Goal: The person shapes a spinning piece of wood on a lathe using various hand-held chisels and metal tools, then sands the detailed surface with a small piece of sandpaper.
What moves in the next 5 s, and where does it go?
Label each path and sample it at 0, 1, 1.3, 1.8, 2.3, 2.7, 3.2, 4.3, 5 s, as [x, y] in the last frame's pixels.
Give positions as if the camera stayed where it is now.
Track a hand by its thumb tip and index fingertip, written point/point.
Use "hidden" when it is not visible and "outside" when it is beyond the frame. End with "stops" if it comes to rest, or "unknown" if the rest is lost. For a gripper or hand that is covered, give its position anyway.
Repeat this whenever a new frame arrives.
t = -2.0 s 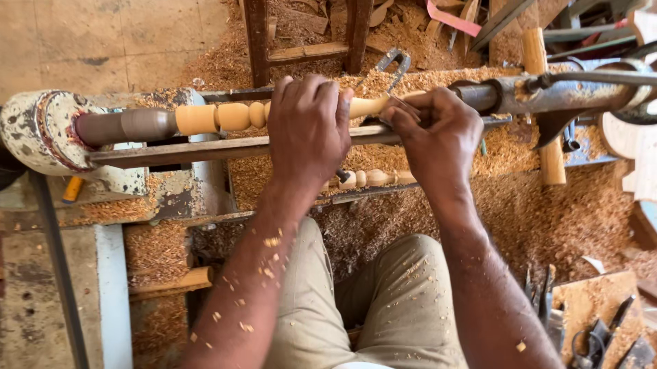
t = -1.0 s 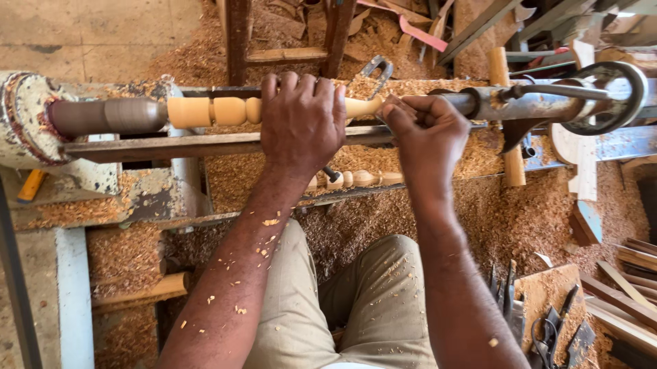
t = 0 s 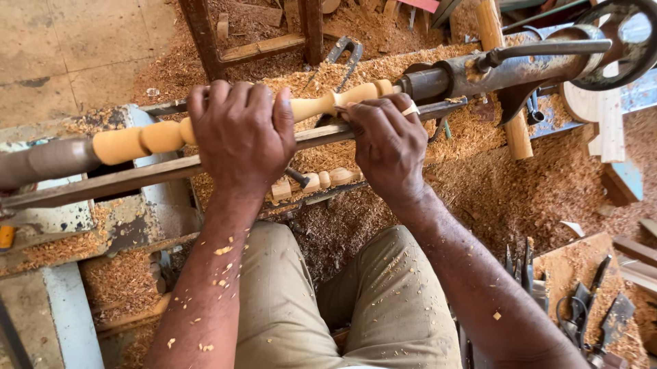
folded pinkish-brown sandpaper strip: [344, 111] [332, 98] [350, 92] [359, 174] [379, 237] [454, 299] [495, 334] outside outside
small reddish-brown sandpaper piece: hidden hidden hidden hidden hidden hidden hidden [414, 298] [323, 229]
left hand: [285, 87]/[265, 104] [281, 75]/[273, 91] [356, 47]/[322, 94] [349, 188]/[347, 163] [367, 222]/[371, 213] [416, 237]/[406, 213] [475, 101]/[463, 107] [435, 317]/[412, 283] [327, 242]/[329, 239]
right hand: [349, 109]/[353, 107] [328, 104]/[341, 97] [341, 96]/[354, 93] [366, 172]/[373, 159] [398, 249]/[401, 247] [469, 263]/[464, 262] [501, 317]/[514, 299] [422, 310]/[432, 318] [313, 291]/[333, 247]

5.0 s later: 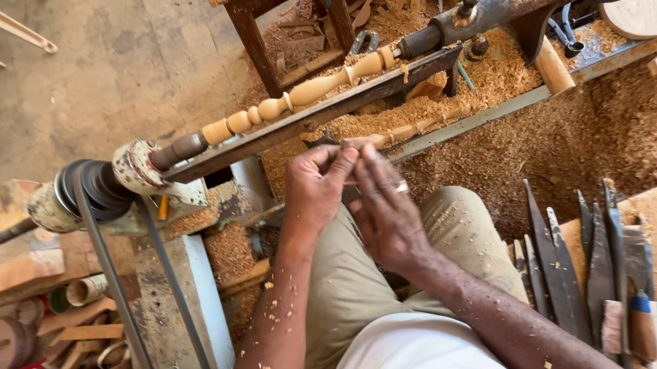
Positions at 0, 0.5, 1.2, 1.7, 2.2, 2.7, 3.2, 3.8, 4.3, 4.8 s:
small reddish-brown sandpaper piece: [354, 147] [340, 92] [352, 71] [346, 67] [358, 67] [357, 67] [353, 68] [354, 70] [353, 71] [347, 72]
left hand: [356, 152]/[362, 157] [337, 93]/[329, 106] [345, 71]/[333, 76] [343, 72]/[330, 76] [359, 66]/[347, 68] [355, 69]/[341, 70] [348, 67]/[339, 73] [350, 73]/[339, 75] [346, 74]/[340, 73] [340, 76]/[333, 80]
right hand: [357, 202]/[364, 159] [316, 169]/[343, 109] [297, 136]/[351, 74] [322, 151]/[347, 62] [306, 139]/[355, 73] [312, 145]/[358, 74] [316, 150]/[356, 81] [320, 154]/[357, 81] [313, 153]/[352, 78] [340, 159]/[343, 81]

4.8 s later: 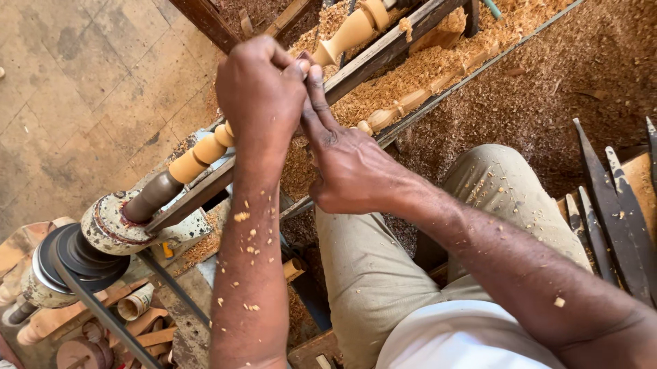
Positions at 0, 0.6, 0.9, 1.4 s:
small reddish-brown sandpaper piece: [305, 59] [296, 55] [323, 97] [318, 52]
left hand: [299, 60]/[291, 71] [290, 59]/[282, 73] [319, 108]/[324, 110] [288, 65]/[285, 76]
right hand: [325, 176]/[302, 77] [319, 165]/[307, 79] [332, 114]/[327, 97] [322, 38]/[338, 42]

